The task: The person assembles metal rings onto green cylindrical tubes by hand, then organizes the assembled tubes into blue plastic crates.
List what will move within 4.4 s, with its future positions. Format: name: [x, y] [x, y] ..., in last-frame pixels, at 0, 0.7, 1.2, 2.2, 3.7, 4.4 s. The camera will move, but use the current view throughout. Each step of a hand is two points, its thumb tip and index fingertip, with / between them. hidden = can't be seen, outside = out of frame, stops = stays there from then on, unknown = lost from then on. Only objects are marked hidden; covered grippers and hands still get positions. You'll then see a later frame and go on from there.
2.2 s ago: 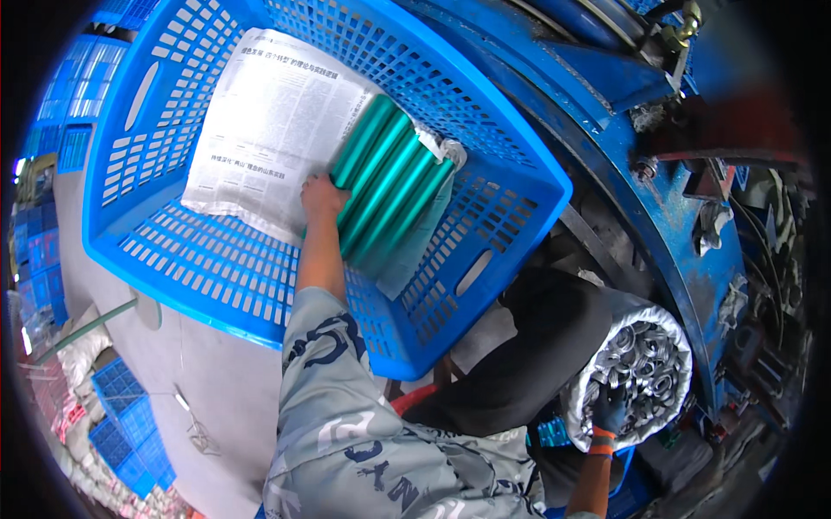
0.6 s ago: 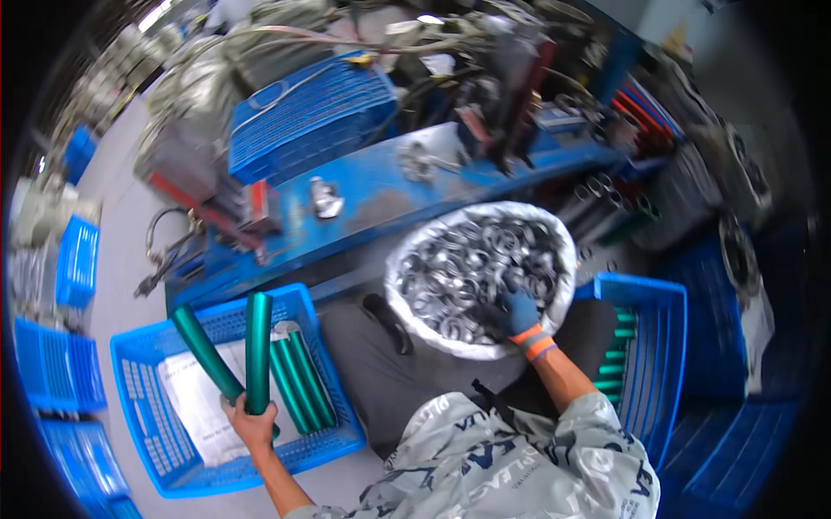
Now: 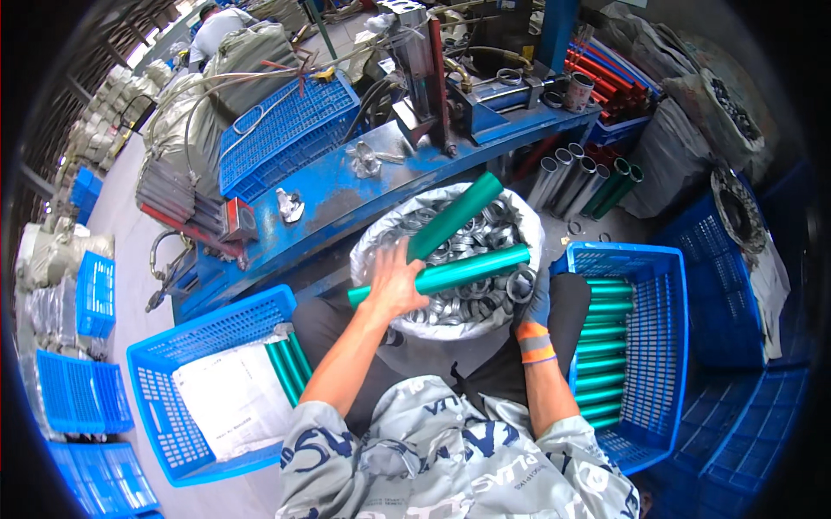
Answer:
green metal tube: [439, 276] [377, 329] [368, 337] [344, 323] [343, 321] [251, 210]
green metal tube: [444, 226] [438, 261] stops
silver metal ring: [521, 284] [476, 290] [460, 296] [241, 343] [238, 340] [180, 142]
silver metal ring: hidden hidden hidden [459, 302] [442, 293] [330, 276]
left hand: [418, 297]/[419, 267] [347, 353]/[350, 318] [344, 360]/[349, 324] [312, 328]/[326, 310] [325, 324]/[337, 305] [296, 228]/[277, 211]
right hand: [539, 271]/[518, 270] [489, 303]/[476, 260] [459, 322]/[456, 276] [463, 315]/[462, 270] [435, 299]/[448, 255] [469, 277]/[480, 258]

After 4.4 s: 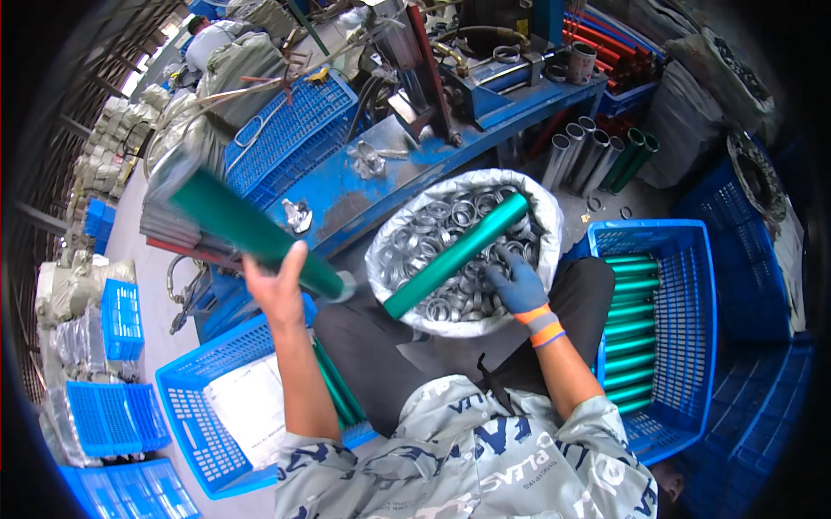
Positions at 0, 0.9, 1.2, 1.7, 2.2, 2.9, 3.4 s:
green metal tube: [253, 231] [332, 171] [327, 176] stops
silver metal ring: [173, 175] [260, 223] [258, 226] [253, 229] [250, 232] [252, 229] [259, 230]
silver metal ring: [341, 287] [398, 124] [397, 129] [396, 133] [390, 133] stops
left hand: [299, 244]/[279, 229] [332, 187]/[328, 158] [334, 188]/[326, 160] [335, 186]/[324, 164] [328, 180]/[325, 171] [331, 184]/[324, 163] [468, 270]/[461, 240]
right hand: [491, 272]/[501, 249] [483, 293]/[491, 259] [492, 286]/[496, 265] [499, 281]/[495, 267] [488, 288]/[499, 278] [475, 285]/[497, 261] [524, 255]/[519, 247]

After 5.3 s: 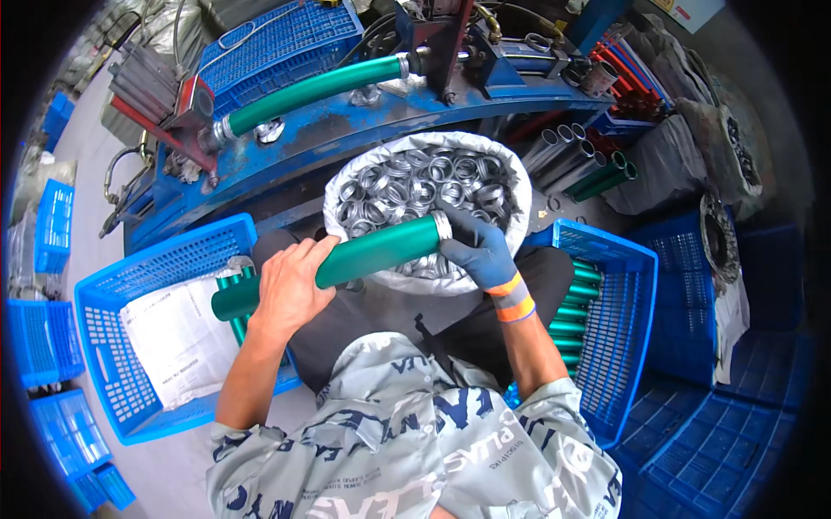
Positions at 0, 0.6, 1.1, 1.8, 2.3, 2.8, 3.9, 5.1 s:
green metal tube: [313, 88] [313, 88] [313, 88] [313, 88] [313, 88] [313, 88] [604, 173] [371, 276]
green metal tube: [331, 266] [287, 244] [283, 258] [293, 262] [283, 265] [270, 245] [310, 90] [310, 92]
silver metal ring: [223, 130] [223, 130] [223, 130] [223, 130] [223, 130] [223, 130] [686, 63] [335, 209]
silver metal ring: [404, 65] [404, 65] [404, 65] [404, 65] [404, 65] [404, 65] [506, 284] hidden
silver metal ring: [441, 230] [328, 184] [168, 269] [177, 291] [159, 297] [189, 294] [219, 133] [227, 133]
silver metal ring: hidden hidden [431, 226] [429, 231] [412, 237] [357, 204] [402, 63] [397, 68]
left hand: [325, 282]/[336, 240] [295, 302]/[274, 256] [228, 262]/[249, 241] [239, 272]/[259, 244] [249, 271]/[263, 247] [224, 265]/[248, 245] [302, 80]/[312, 87] [375, 271]/[363, 225]
right hand: [440, 249]/[439, 203] [399, 206]/[404, 202] [458, 225]/[429, 206] [465, 234]/[427, 204] [416, 256]/[415, 209] [376, 136]/[380, 113] [538, 262]/[553, 221] [393, 351]/[409, 325]

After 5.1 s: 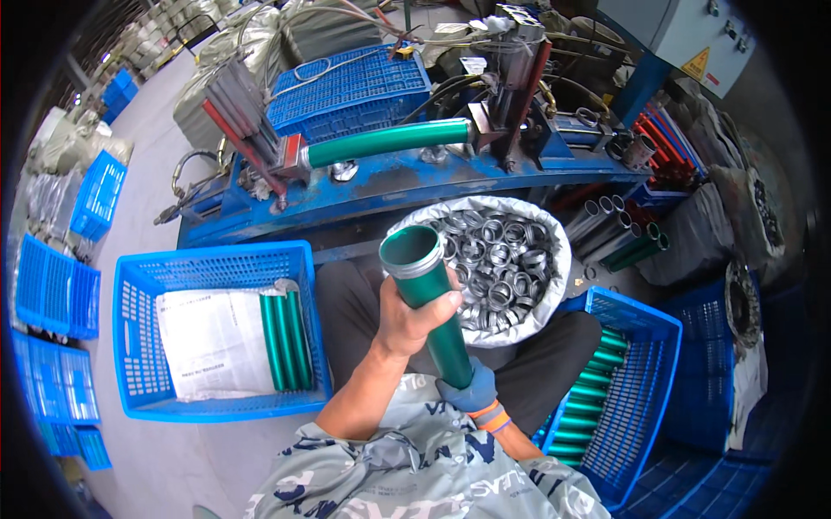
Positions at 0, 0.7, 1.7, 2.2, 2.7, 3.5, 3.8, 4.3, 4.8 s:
green metal tube: [435, 311] [411, 301] [452, 305] [458, 318] [672, 320] [596, 370] [605, 366] stops
green metal tube: [387, 139] [387, 139] [387, 139] [387, 139] [387, 139] [387, 139] [387, 139] [390, 147] [497, 188]
silver metal ring: [412, 250] [361, 246] [432, 268] [393, 268] [702, 253] hidden hidden hidden hidden
silver metal ring: [305, 157] [305, 157] [305, 157] [305, 157] [305, 157] [305, 157] [305, 157] [302, 164] [501, 54]
silver metal ring: [470, 131] [470, 131] [470, 131] [470, 131] [470, 131] [470, 131] [470, 131] [468, 137] [501, 320]
left hand: [453, 302]/[445, 265] [395, 269]/[382, 235] [443, 321]/[437, 281] [397, 290]/[386, 261] [359, 224]/[344, 210] [365, 270]/[350, 258] [405, 242]/[397, 220] [400, 162]/[398, 139] [535, 247]/[530, 217]
right hand: [436, 384]/[453, 363] [452, 365]/[484, 334] [439, 352]/[454, 307] [449, 359]/[464, 311] [622, 375]/[643, 357] [565, 362]/[560, 371] [573, 364]/[570, 364] [579, 360]/[582, 354] [550, 322]/[567, 283]

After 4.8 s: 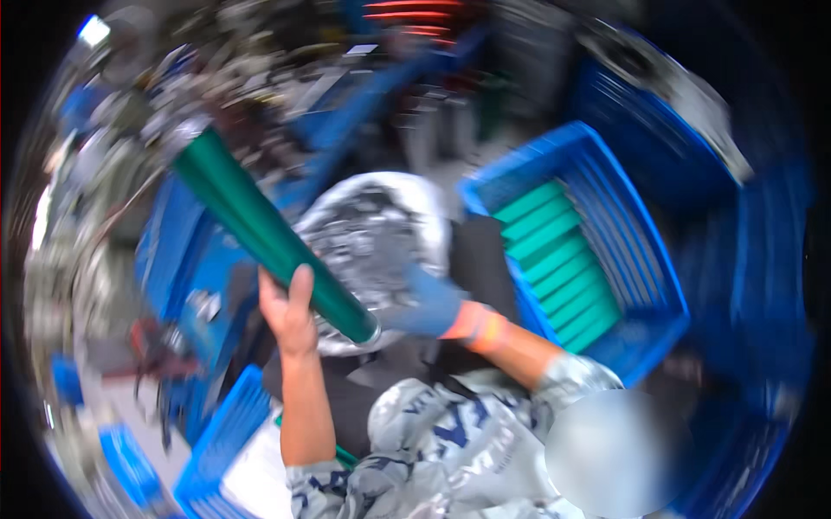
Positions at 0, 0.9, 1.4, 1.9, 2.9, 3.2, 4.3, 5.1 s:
green metal tube: [270, 236] [556, 263] [554, 255] hidden hidden hidden hidden hidden
green metal tube: [309, 440] [309, 440] [309, 440] [309, 440] [310, 427] [312, 422] [278, 447] [369, 270]
green metal tube: [313, 429] [313, 429] [313, 429] [313, 429] [313, 429] [309, 417] [260, 434] [345, 264]
silver metal ring: [186, 135] [598, 233] [595, 228] hidden hidden hidden hidden hidden
silver metal ring: [371, 332] [514, 291] [513, 282] hidden hidden hidden hidden hidden
left hand: [308, 273]/[291, 248] [288, 359]/[264, 356] [292, 350]/[271, 347] [292, 345]/[277, 346] [337, 440]/[329, 447] [339, 427]/[332, 437] [314, 449]/[292, 451] [324, 316]/[283, 302]
right hand: [397, 309]/[391, 251] [544, 260]/[550, 279] [538, 259]/[535, 276] [510, 192]/[505, 180] [392, 285]/[395, 274] [391, 282]/[396, 269] [384, 312]/[388, 297] [402, 286]/[401, 272]

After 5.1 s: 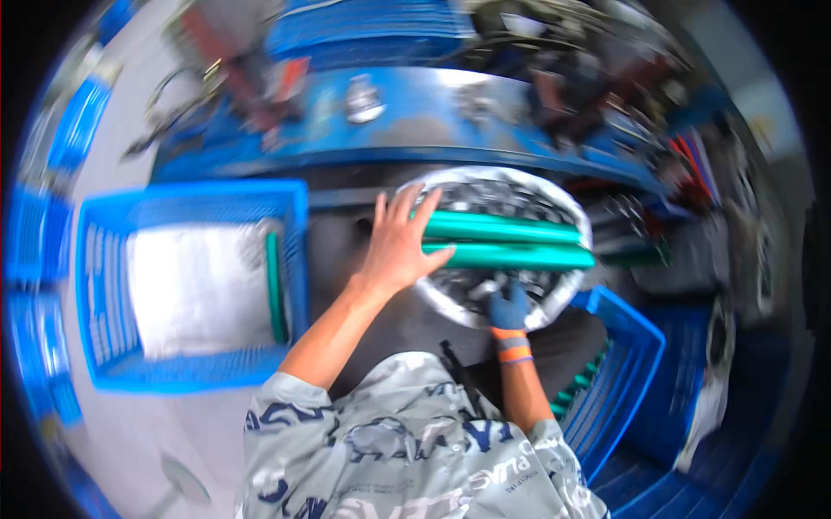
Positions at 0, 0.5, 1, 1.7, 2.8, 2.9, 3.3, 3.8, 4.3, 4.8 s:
green metal tube: [275, 287] [282, 272] [280, 265] [222, 227] [358, 330] [358, 330] [395, 327] [342, 299] [354, 302] [375, 250]
silver metal ring: hidden hidden hidden hidden [509, 336] [508, 333] [513, 332] [167, 282] [181, 307] [236, 256]
silver metal ring: hidden hidden hidden hidden [529, 379] [528, 377] [541, 332] [539, 335] [514, 331] [501, 272]
left hand: [450, 251]/[436, 194] [285, 305]/[277, 301] [290, 298]/[279, 297] [242, 245]/[210, 233] [366, 355]/[402, 312] [369, 353]/[408, 311] [397, 358]/[421, 311] [276, 301]/[307, 269] [310, 315]/[329, 281] [323, 255]/[352, 238]
right hand: [495, 290]/[505, 279] [503, 302]/[514, 280] [514, 306]/[520, 283] [546, 295]/[533, 280] [512, 374]/[514, 300] [506, 373]/[511, 299] [531, 324]/[526, 295] [563, 354]/[535, 314] [512, 357]/[523, 305] [534, 325]/[533, 293]

